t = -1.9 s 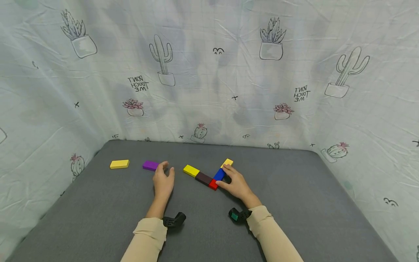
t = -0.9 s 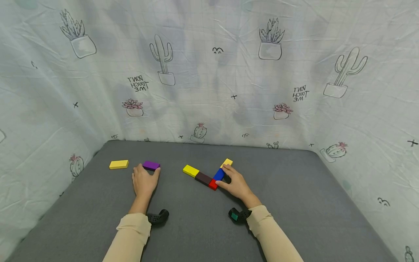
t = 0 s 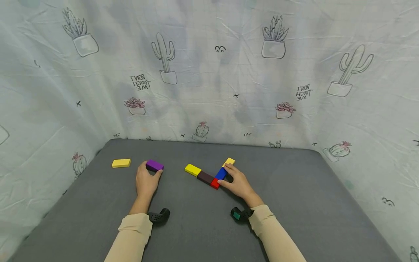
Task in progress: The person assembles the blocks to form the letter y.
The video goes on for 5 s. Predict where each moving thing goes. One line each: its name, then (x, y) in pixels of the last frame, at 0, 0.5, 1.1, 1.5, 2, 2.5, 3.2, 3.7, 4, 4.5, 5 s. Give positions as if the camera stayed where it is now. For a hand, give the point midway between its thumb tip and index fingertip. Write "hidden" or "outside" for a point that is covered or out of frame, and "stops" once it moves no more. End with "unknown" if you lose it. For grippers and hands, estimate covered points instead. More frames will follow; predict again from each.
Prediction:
purple block: (155, 166) (159, 164) (168, 165) (176, 166) (192, 174) (202, 190) (205, 194) (205, 194) stops
left hand: (149, 167) (155, 165) (164, 166) (172, 167) (188, 175) (199, 189) (201, 192) (201, 193) (203, 194) stops

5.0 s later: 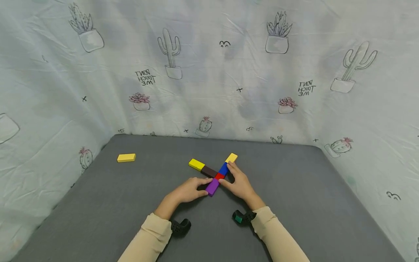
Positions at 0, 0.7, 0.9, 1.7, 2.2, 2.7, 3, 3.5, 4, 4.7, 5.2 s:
pale yellow block: (126, 157) (126, 157) (126, 157) (126, 157) (126, 157) (127, 156) (127, 155) (128, 155) (129, 154) (148, 147) (166, 147)
left hand: (209, 187) (206, 185) (199, 179) (151, 160) (123, 158) (121, 155) (122, 155) (123, 156) (123, 154) (142, 148) (163, 147)

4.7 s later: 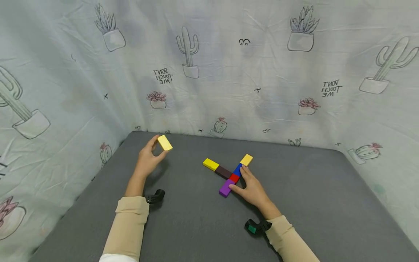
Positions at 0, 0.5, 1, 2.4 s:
pale yellow block: (165, 143) (184, 143) (203, 174) (219, 202)
left hand: (160, 143) (180, 143) (200, 172) (216, 201)

